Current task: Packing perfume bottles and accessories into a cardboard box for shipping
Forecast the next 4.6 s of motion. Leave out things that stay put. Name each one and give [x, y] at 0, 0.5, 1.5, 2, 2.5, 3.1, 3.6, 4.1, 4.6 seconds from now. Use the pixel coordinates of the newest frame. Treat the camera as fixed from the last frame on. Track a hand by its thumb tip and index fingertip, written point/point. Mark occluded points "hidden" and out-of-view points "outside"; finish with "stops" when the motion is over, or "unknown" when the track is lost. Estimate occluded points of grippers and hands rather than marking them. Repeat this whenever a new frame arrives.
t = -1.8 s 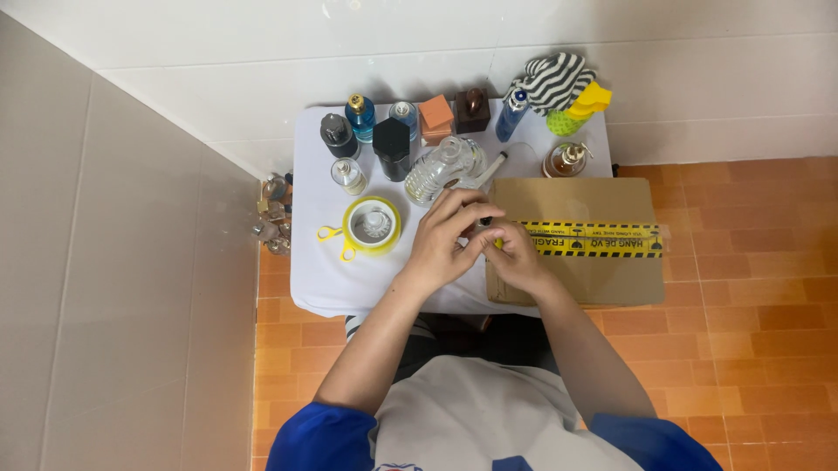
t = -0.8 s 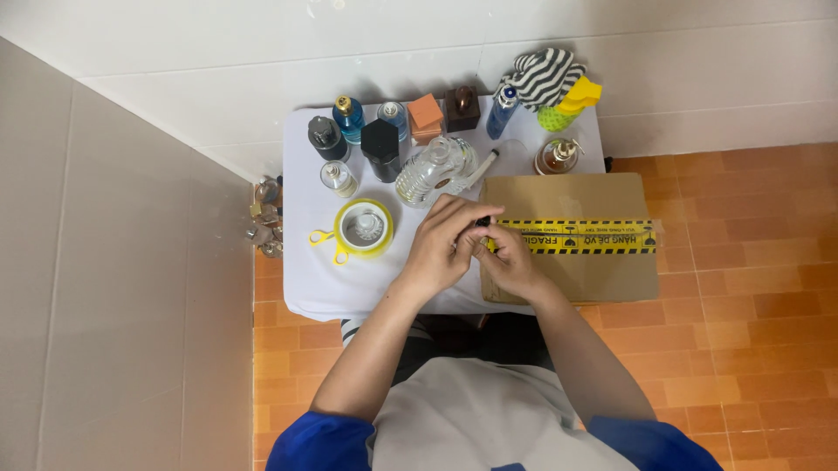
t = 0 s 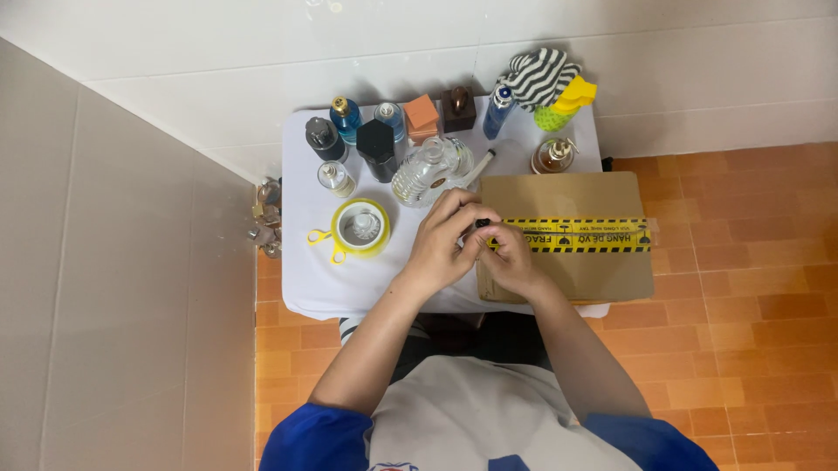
left hand: [494, 225]/[497, 218] [482, 226]/[495, 196] [487, 226]/[499, 197] [484, 225]/[485, 191] [485, 234]/[481, 191] [491, 232]/[480, 221] [489, 232]/[486, 222] [488, 232]/[491, 212] [458, 232]/[464, 214]
right hand: [474, 237]/[477, 253] [468, 234]/[471, 246] [472, 233]/[480, 253] [466, 233]/[473, 256] [466, 232]/[477, 255] [474, 231]/[486, 254] [477, 233]/[486, 253] [466, 235]/[474, 250] [471, 235]/[463, 223]

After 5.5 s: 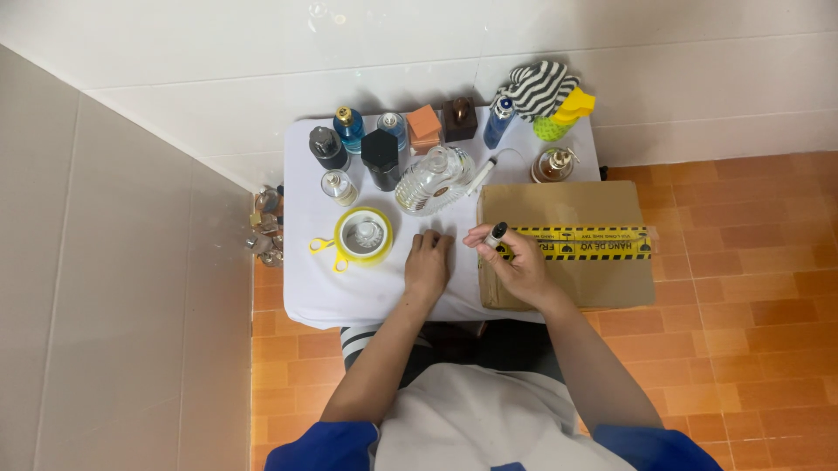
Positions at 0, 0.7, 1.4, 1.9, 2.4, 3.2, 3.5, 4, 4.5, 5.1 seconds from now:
small glass spray vial: [495, 237] [487, 241] [480, 244] hidden hidden [466, 244] [468, 247] [469, 240] [464, 238] [447, 237]
small black vial cap: hidden [449, 222] [466, 225] hidden hidden hidden hidden [469, 225] [457, 223] [440, 210]
left hand: [441, 255]/[450, 242] [465, 221]/[455, 204] [482, 234]/[468, 220] [489, 240]/[480, 229] [485, 233]/[483, 225] [471, 217]/[466, 207] [471, 223]/[469, 216] [473, 240]/[467, 211] [467, 238]/[471, 231] [436, 216]/[452, 207]
right hand: [477, 245]/[469, 234] [472, 249]/[466, 239] [471, 254]/[465, 249] [470, 254]/[465, 255] [465, 258]/[462, 265] [463, 251]/[458, 258] [467, 247]/[460, 256] [466, 252]/[462, 263] [469, 253]/[466, 261] [457, 249]/[449, 249]

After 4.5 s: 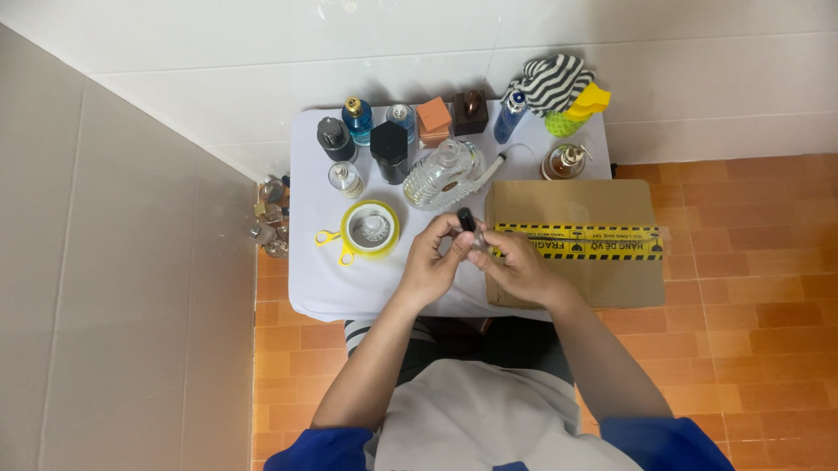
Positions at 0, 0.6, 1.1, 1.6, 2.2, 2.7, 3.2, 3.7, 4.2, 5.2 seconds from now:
small glass spray vial: [473, 234] [456, 233] [438, 222] [447, 215] [457, 209] [457, 209] [469, 194] [493, 187] [505, 188] [525, 202]
small black vial cap: [466, 218] [449, 205] [432, 197] [444, 192] [455, 186] [455, 183] [471, 173] [499, 172] [512, 176] [529, 190]
black and white striped cloth: [554, 82] [554, 82] [554, 82] [554, 82] [571, 32] [622, 4] [493, 198] [493, 210] [497, 213] [491, 229]
left hand: [477, 234]/[481, 227] [445, 211]/[461, 202] [432, 209]/[451, 203] [443, 206]/[459, 202] [454, 201]/[469, 198] [454, 199]/[471, 191] [471, 209]/[461, 166] [487, 211]/[476, 193] [482, 217]/[484, 195] unknown
right hand: [477, 250]/[474, 258] [465, 245]/[457, 245] [548, 143]/[546, 150] [571, 66]/[585, 48] outside outside [534, 200]/[525, 197] [499, 216]/[511, 178] [503, 209]/[499, 214] [527, 222]/[519, 200]

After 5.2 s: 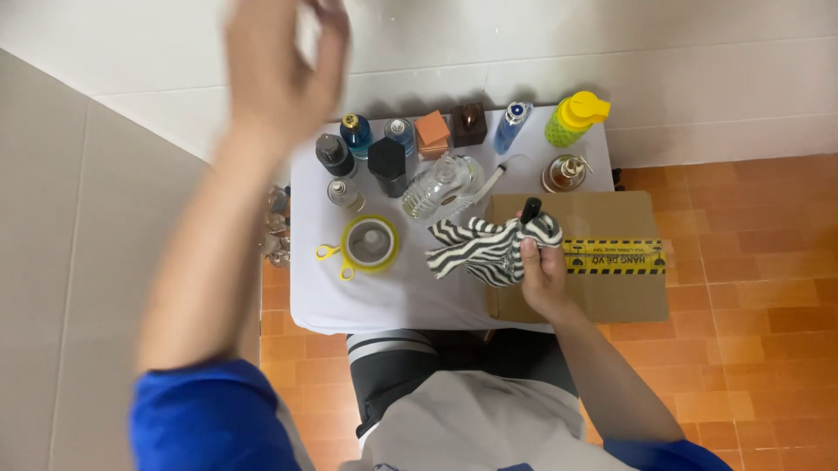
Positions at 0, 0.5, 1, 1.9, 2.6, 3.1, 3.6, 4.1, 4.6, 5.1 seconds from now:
small glass spray vial: [526, 221] [513, 221] [508, 224] [483, 248] [472, 250] [462, 242] [460, 237] [466, 240] [446, 239] [458, 231]
small black vial cap: [530, 209] [514, 212] [509, 213] [483, 238] [470, 242] [455, 230] [452, 225] [457, 226] [431, 217] [452, 214]
black and white striped cloth: [492, 249] [483, 249] [476, 252] [467, 274] [466, 278] [467, 277] [468, 278] [476, 276] [463, 278] [472, 265]
right hand: [528, 242]/[520, 218] [516, 240]/[510, 214] [512, 241]/[504, 221] [488, 261]/[486, 232] [496, 264]/[502, 239] [491, 265]/[498, 239] [488, 263]/[499, 239] [488, 272]/[502, 252] [482, 266]/[487, 246] [470, 264]/[478, 243]

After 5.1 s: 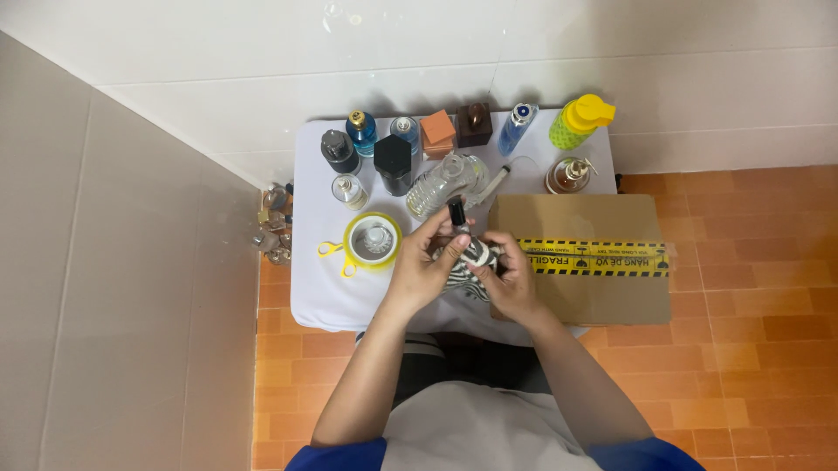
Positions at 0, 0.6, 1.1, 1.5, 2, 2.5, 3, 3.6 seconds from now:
black and white striped cloth: [474, 264] [469, 262] [468, 268] [482, 264] [495, 249] [496, 247] [483, 254] [490, 250]
left hand: [467, 237]/[462, 200] [455, 234]/[454, 199] [458, 238]/[466, 207] [465, 237]/[470, 205] [481, 237]/[480, 207] [473, 240]/[468, 211] [475, 246]/[464, 223] [475, 238]/[464, 223]
right hand: [472, 263]/[480, 242] [462, 260]/[474, 239] [460, 269]/[473, 245] [479, 258]/[493, 238] [478, 252]/[496, 230] [486, 242]/[497, 233] [469, 259]/[475, 237] [474, 249]/[480, 237]

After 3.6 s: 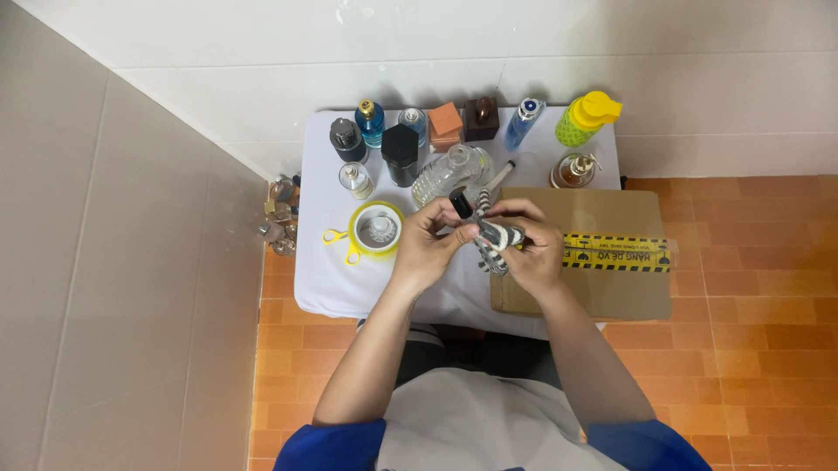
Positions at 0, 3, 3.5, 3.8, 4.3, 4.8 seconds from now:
small glass spray vial: [469, 220] hidden hidden hidden [504, 135] [504, 135]
small black vial cap: [461, 204] hidden hidden hidden [507, 127] [507, 127]
black and white striped cloth: [494, 237] hidden hidden [551, 125] stops
left hand: [479, 226]/[468, 211] [506, 126]/[518, 124] [501, 135]/[514, 126] [512, 120]/[525, 111] [512, 158]/[506, 168] [517, 242]/[493, 210]

